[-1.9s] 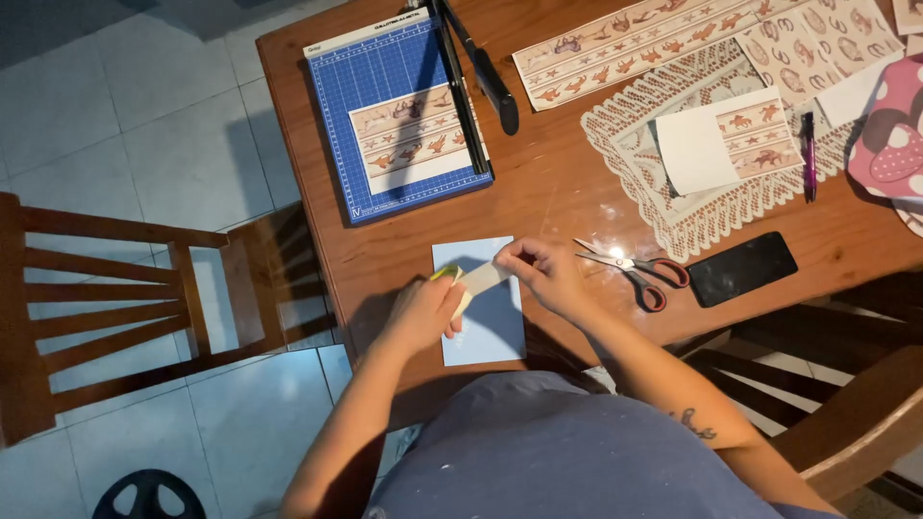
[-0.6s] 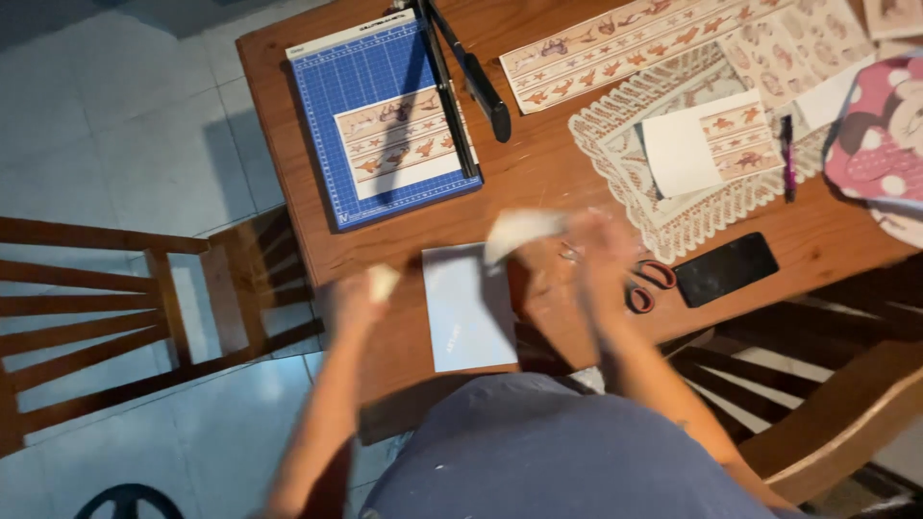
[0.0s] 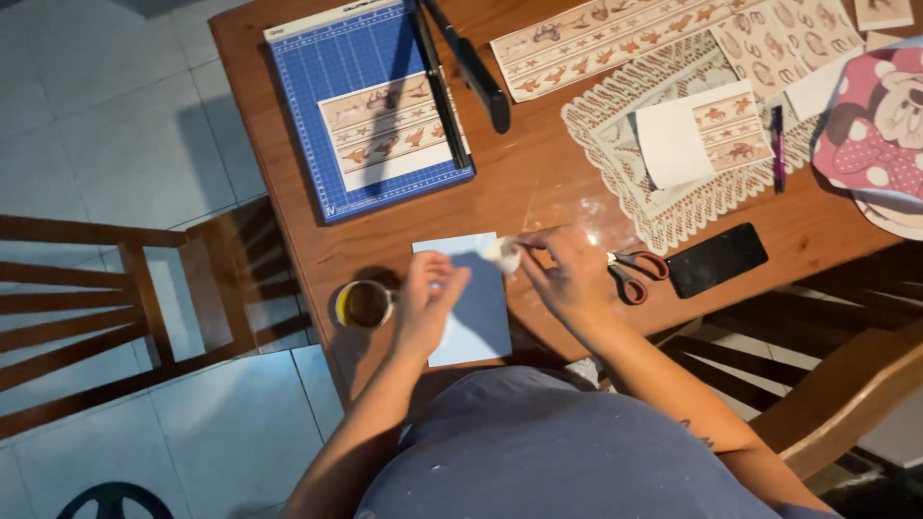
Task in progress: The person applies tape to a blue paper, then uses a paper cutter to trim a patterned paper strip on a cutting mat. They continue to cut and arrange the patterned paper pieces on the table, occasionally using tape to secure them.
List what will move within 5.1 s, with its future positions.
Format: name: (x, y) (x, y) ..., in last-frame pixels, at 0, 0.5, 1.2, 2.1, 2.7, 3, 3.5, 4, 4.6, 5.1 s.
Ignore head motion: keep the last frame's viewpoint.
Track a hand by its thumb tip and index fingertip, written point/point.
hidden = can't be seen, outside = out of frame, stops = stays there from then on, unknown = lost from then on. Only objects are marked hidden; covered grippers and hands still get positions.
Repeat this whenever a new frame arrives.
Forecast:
masking tape roll with yellow core: (363, 304) (363, 304) (363, 304) (363, 304) (363, 304) (363, 304) (363, 304) (363, 304) (360, 296) (471, 256)
strip of masking tape: (503, 254) (470, 225) (455, 241) (453, 239) (464, 240) (462, 237) (459, 235) (459, 238) (522, 191) (493, 226)
horse-patterned paper with pale blue back: (466, 303) (466, 303) (466, 303) (462, 299) (518, 279) (522, 270) (509, 272) (510, 273) (528, 238) (484, 294)
left hand: (467, 272)/(445, 261) (443, 233)/(439, 227) (435, 245)/(425, 245) (434, 240)/(421, 239) (457, 261)/(456, 241) (469, 275)/(460, 261) (460, 302)/(446, 279) (423, 320)/(418, 287) (389, 309)/(380, 315) (475, 326)/(468, 289)
right hand: (515, 245)/(523, 243) (496, 211)/(504, 207) (477, 232)/(484, 232) (473, 238)/(483, 233) (481, 236)/(481, 213) (464, 273)/(455, 258) (497, 248)/(505, 209) (524, 263)/(540, 251) (493, 269)/(494, 260) (458, 276)/(468, 250)

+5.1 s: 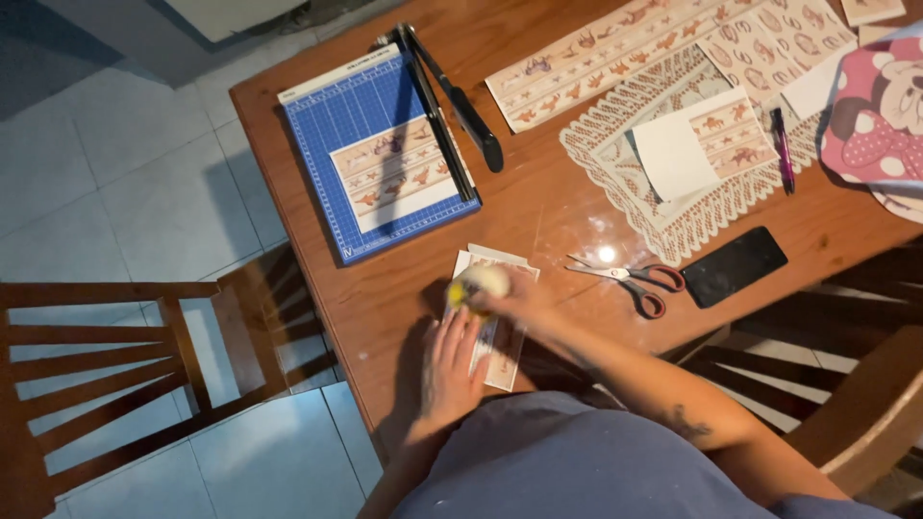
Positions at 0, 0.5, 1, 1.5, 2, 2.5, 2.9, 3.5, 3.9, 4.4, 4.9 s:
masking tape roll with yellow core: (479, 287) (623, 209) stops
strip of masking tape: (498, 255) (491, 273) (487, 280) (487, 280) (487, 280) (497, 320) (505, 349) (474, 340) (466, 322) (461, 310) (464, 306)
horse-patterned paper with pale blue back: (495, 323) (451, 314) (441, 313) (441, 313) (441, 313) (423, 322) (457, 303) (447, 287) (442, 277) (441, 269) (438, 268)
horse-patterned paper with white margin: (392, 172) (392, 172) (387, 170) (387, 176) (383, 205) (498, 245) (597, 238) (594, 274) (603, 279) (541, 325) (484, 360)
blue paper cutter with black lever: (384, 150) (384, 150) (362, 147) (346, 142) (364, 214) stops
left hand: (489, 354)/(478, 319) (458, 377)/(458, 348) (434, 244)/(403, 194) (429, 228)/(423, 193) (400, 244)/(399, 238) (471, 347)/(450, 315) (457, 338)/(455, 326) (470, 307)/(457, 259) (460, 283)/(443, 254) (428, 284)/(425, 267) (436, 330)/(433, 325)
right hand: (468, 307)/(477, 280) (578, 224)/(615, 191) (430, 146)/(473, 78) (431, 99)/(426, 93) (475, 238)/(483, 230) (530, 235)/(547, 225) (635, 244)/(648, 238) (634, 276)/(646, 281) (634, 282)/(650, 275) (561, 296)/(567, 294) (484, 329)/(486, 322)

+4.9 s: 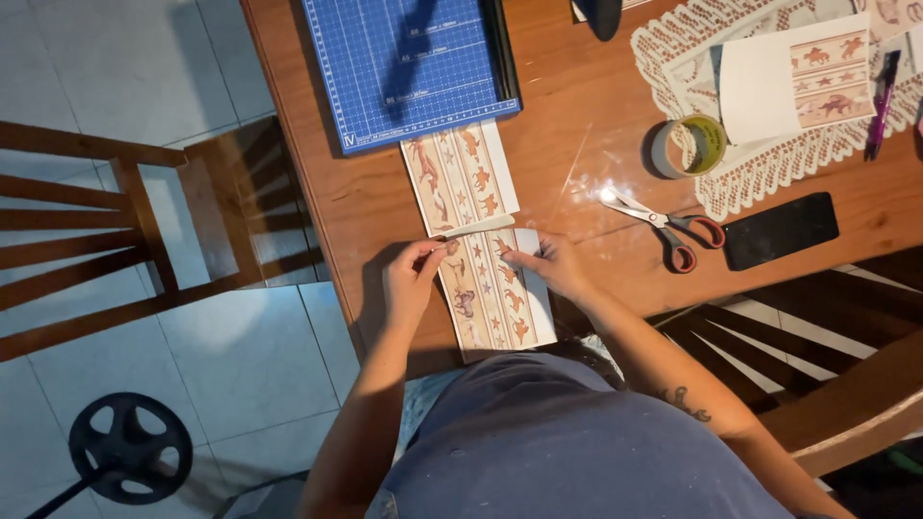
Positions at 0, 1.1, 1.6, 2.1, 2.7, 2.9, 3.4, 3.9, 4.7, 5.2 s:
left hand: (446, 249)/(442, 243) (440, 236)/(430, 246) (438, 232)/(428, 244) stops
right hand: (501, 258)/(505, 249) (500, 215)/(513, 218) (500, 213)/(512, 217) stops

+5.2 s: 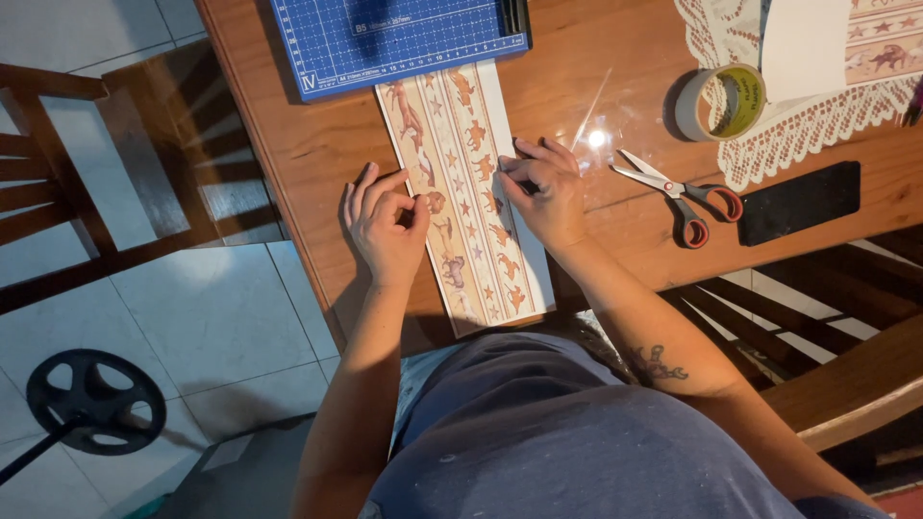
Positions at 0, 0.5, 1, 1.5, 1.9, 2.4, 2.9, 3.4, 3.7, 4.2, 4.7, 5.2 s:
horse-patterned paper with pale blue back: (443, 123) (442, 122) (443, 122) (442, 122) (441, 123) (443, 122) (438, 124) (441, 133) (441, 133) (440, 144) (435, 170) (382, 248)
horse-patterned paper with white margin: (486, 251) (486, 250) (486, 252) (485, 251) (486, 253) (487, 252) (485, 274) (489, 261) (489, 261) (480, 263) (501, 279) (516, 248)
left hand: (422, 198)/(413, 213) (423, 197)/(413, 213) (420, 198)/(412, 201) (412, 199)/(409, 192) (411, 201)/(426, 194) (412, 201)/(428, 194) (470, 227)/(452, 183) (438, 240)/(420, 199) (440, 251)/(418, 205) (466, 327)/(462, 287) (492, 354)/(492, 316) (487, 351)/(497, 315)
right hand: (497, 174)/(511, 179) (497, 174)/(510, 179) (497, 174)/(509, 179) (497, 173)/(509, 179) (496, 175)/(509, 180) (512, 168)/(520, 158) (472, 228)/(458, 186) (523, 207)/(515, 165) (551, 213)/(551, 181) (550, 299)/(549, 273) (513, 349)/(522, 311) (539, 288)/(550, 257)

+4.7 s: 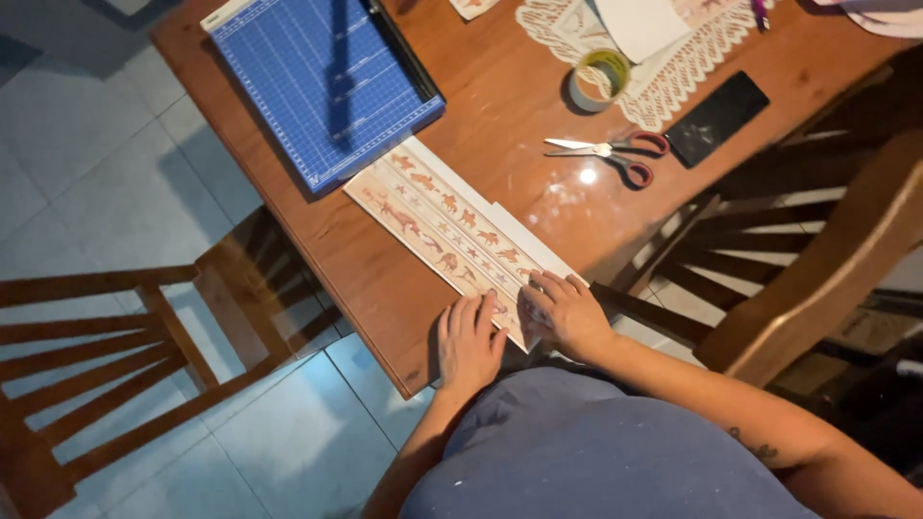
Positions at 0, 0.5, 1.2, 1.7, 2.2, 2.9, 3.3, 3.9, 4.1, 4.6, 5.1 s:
horse-patterned paper with pale blue back: (408, 199) (387, 264) (382, 238) stops
horse-patterned paper with white margin: (500, 274) (502, 244) (484, 221) stops
small horse-patterned paper piece: (707, 12) (707, 12) outside (600, 43) (454, 144) (442, 35) (436, 37) (435, 37) (432, 34) (430, 20) (431, 27)
blue paper cutter with black lever: (326, 72) (326, 72) (326, 72) (326, 72) (326, 72) (326, 72) (326, 72) (326, 72) (326, 72) (326, 72) (307, 46)
left hand: (509, 329)/(493, 293) (505, 328)/(497, 291) (500, 293)/(487, 250) (490, 263)/(477, 231) (395, 182)/(386, 185) (396, 100)/(371, 54) (390, 90)/(366, 44) (384, 89)/(359, 43) (383, 89)/(359, 41) (388, 91)/(362, 44) (387, 96)/(364, 52)
right hand: (533, 327)/(526, 291) (526, 261)/(523, 233) (656, 51)/(675, 19) (574, 112)/(567, 81) (468, 119)/(472, 80) (447, 11)/(458, 27) (450, 16)/(460, 29) (451, 12)/(462, 24) (446, 8)/(458, 21) outside (451, 73)/(432, 26)

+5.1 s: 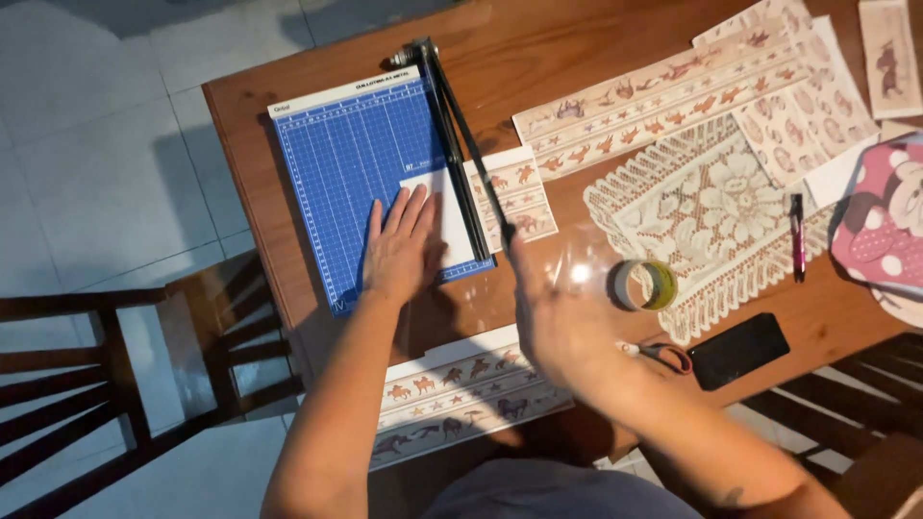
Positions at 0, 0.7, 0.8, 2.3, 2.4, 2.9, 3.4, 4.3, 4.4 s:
horse-patterned paper with pale blue back: (410, 411) (410, 411) (410, 411) (410, 411) (410, 411) (410, 411) (410, 411) (380, 440) (388, 437)
horse-patterned paper with white margin: (495, 383) (495, 383) (495, 383) (495, 383) (495, 383) (502, 372) (505, 362) (500, 352) (508, 349)
small horse-patterned paper piece: (511, 199) (541, 203) (541, 203) (541, 203) (541, 203) (541, 203) (541, 203) (546, 212) (547, 210)
blank white paper offcut: hidden (447, 213) (452, 217) (461, 227) (480, 228) (384, 364) outside hidden hidden
left hand: (444, 245)/(435, 197) (448, 245)/(438, 195) (449, 246)/(438, 196) (461, 266)/(461, 217) (465, 261)/(459, 206) (389, 366)/(398, 370) outside (333, 451)/(313, 445) (337, 444)/(321, 440)
right hand: (531, 297)/(525, 241) (554, 200)/(558, 185) (533, 223)/(563, 202) (490, 229)/(498, 232) (518, 228)/(525, 235) (465, 391)/(477, 393) (535, 342)/(537, 303) (549, 233)/(578, 223) (565, 227)/(573, 230)

